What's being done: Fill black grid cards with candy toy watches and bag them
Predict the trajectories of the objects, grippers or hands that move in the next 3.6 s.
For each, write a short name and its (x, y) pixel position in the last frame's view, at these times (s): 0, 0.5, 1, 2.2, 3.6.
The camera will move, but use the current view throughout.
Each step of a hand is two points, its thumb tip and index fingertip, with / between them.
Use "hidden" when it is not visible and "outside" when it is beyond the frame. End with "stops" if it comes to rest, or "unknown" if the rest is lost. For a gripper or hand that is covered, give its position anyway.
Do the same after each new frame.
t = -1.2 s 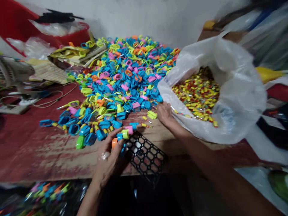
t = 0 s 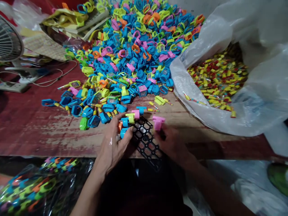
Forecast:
black grid card with toy watches: (144, 138) (148, 135) (148, 133) (151, 142) (155, 140)
pink candy toy watch: (158, 123) (140, 131) (134, 127) (132, 127) (134, 125)
left hand: (132, 127)/(128, 115) (131, 126)/(128, 115) (135, 129)/(126, 106) (136, 127)/(131, 110) (137, 125)/(133, 109)
right hand: (155, 130)/(154, 129) (141, 134)/(135, 131) (139, 134)/(134, 134) (162, 102)/(158, 100) (134, 80)/(129, 81)

